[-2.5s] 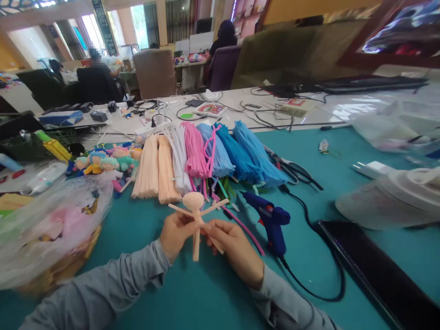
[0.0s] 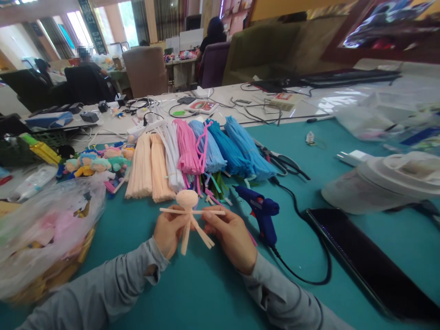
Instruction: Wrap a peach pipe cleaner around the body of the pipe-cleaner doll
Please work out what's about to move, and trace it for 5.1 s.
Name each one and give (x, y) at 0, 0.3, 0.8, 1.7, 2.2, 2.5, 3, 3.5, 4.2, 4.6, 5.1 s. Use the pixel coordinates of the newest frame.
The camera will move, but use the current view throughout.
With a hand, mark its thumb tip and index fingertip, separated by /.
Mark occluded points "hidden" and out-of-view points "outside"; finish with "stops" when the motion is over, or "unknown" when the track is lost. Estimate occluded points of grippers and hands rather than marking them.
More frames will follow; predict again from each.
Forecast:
right hand: (202, 211)/(203, 212) (205, 209)/(205, 213) (206, 208)/(208, 219) (212, 214)/(203, 212) (207, 220)/(205, 226) (207, 223)/(205, 228) (206, 223)/(205, 229) (200, 218)/(201, 220) (202, 214)/(203, 223) (202, 211)/(202, 221) (201, 214)/(204, 225)

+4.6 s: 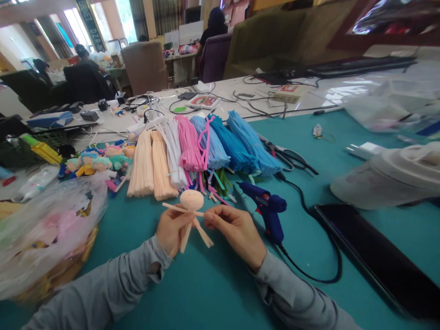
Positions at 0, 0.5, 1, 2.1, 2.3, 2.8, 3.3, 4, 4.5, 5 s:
peach pipe-cleaner doll: (192, 214) (195, 214) (195, 216) (192, 216) (191, 215) (191, 215) (195, 218) (198, 214) (196, 217) (201, 225)
left hand: (197, 212)/(190, 211) (199, 213)/(192, 212) (200, 214)/(197, 209) (201, 214)/(195, 216) (199, 213)/(191, 215) (200, 213)/(193, 217) (203, 217)/(197, 219) (201, 214)/(195, 217) (199, 214)/(193, 216) (207, 223)/(197, 227)
right hand: (205, 209)/(206, 220) (205, 212)/(208, 223) (205, 210)/(206, 219) (205, 213)/(200, 217) (205, 214)/(203, 208) (207, 211)/(210, 223) (203, 215)/(204, 222) (204, 210)/(207, 223) (205, 208)/(204, 205) (207, 206)/(201, 203)

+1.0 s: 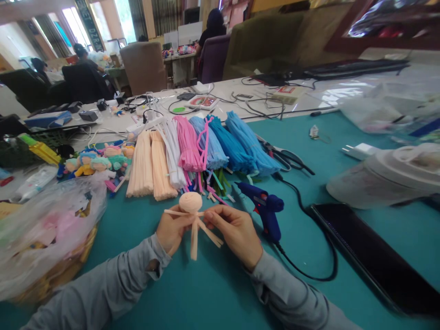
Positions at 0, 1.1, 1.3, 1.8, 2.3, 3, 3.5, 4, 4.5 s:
peach pipe-cleaner doll: (194, 215) (191, 215) (189, 214) (190, 215) (194, 217) (197, 214) (195, 217) (200, 225) (201, 225)
left hand: (199, 214)/(196, 209) (200, 214)/(194, 216) (198, 212)/(190, 215) (199, 213)/(191, 217) (202, 217)/(196, 219) (200, 214)/(194, 217) (198, 213)/(192, 216) (205, 223)/(196, 227) (207, 222)/(196, 225)
right hand: (204, 210)/(205, 219) (203, 213)/(199, 217) (204, 214)/(202, 208) (205, 211)/(209, 223) (202, 215)/(203, 221) (203, 210)/(206, 222) (204, 208)/(203, 205) (206, 206)/(200, 203) (202, 213)/(200, 201)

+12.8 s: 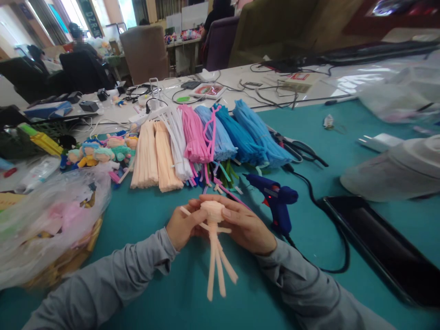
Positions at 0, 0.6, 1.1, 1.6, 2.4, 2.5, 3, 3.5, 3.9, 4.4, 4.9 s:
peach pipe-cleaner doll: (212, 227) (224, 220) (213, 220) (212, 219) (215, 210) (218, 211) (223, 213) (218, 219) stops
left hand: (209, 208)/(214, 210) (206, 207)/(211, 221) (221, 223)/(216, 220) (219, 220)/(215, 220) (203, 217)/(210, 197) (210, 224)/(212, 197) (215, 213)/(219, 225) (222, 220)/(221, 232) (218, 222)/(221, 224) (217, 223)/(221, 223) (214, 218)/(224, 229)
right hand: (219, 209)/(201, 197) (228, 198)/(211, 188) (225, 194)/(206, 189) (222, 200)/(209, 188) (226, 205)/(214, 190) (229, 202)/(219, 189) (235, 190)/(223, 184) (228, 207)/(220, 194) (226, 199)/(215, 190) (230, 197)/(218, 188) (233, 200)/(217, 186)

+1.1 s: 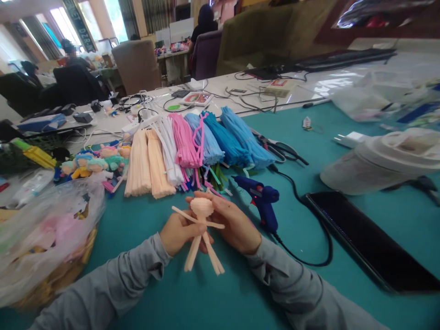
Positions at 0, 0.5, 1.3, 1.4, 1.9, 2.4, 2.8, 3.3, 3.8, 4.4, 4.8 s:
peach pipe-cleaner doll: (202, 222) (201, 221) (204, 212) (206, 213) (211, 214) (206, 220) (205, 220) (207, 218) (206, 218) (197, 209) (202, 211)
left hand: (209, 224)/(206, 222) (207, 221)/(205, 222) (193, 219)/(200, 200) (201, 226)/(201, 200) (203, 215)/(209, 226) (210, 222)/(211, 233) (207, 223)/(212, 226) (206, 224)/(211, 225) (202, 220)/(213, 230) (203, 216)/(194, 214) (198, 212)/(194, 210)
right hand: (211, 196)/(195, 193) (208, 202)/(197, 192) (211, 206)/(202, 193) (214, 203)/(207, 192) (220, 191)/(209, 187) (213, 208)/(206, 196) (212, 200)/(202, 193) (215, 199)/(206, 191) (217, 201)/(205, 189) (213, 201)/(202, 187) (200, 206)/(197, 205)

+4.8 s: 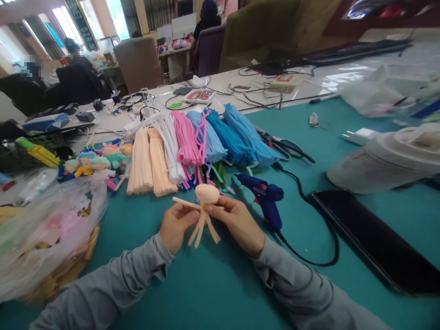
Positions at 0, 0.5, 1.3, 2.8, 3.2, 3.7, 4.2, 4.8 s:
left hand: (200, 210)/(197, 209) (184, 194)/(186, 201) (195, 212)/(195, 225) (201, 216)/(196, 206) (201, 215)/(197, 207) (200, 213)/(194, 209) stops
right hand: (202, 204)/(199, 204) (203, 203)/(201, 203) (204, 215)/(196, 208) (204, 205)/(210, 209) (204, 203)/(209, 207) (205, 204)/(210, 209) stops

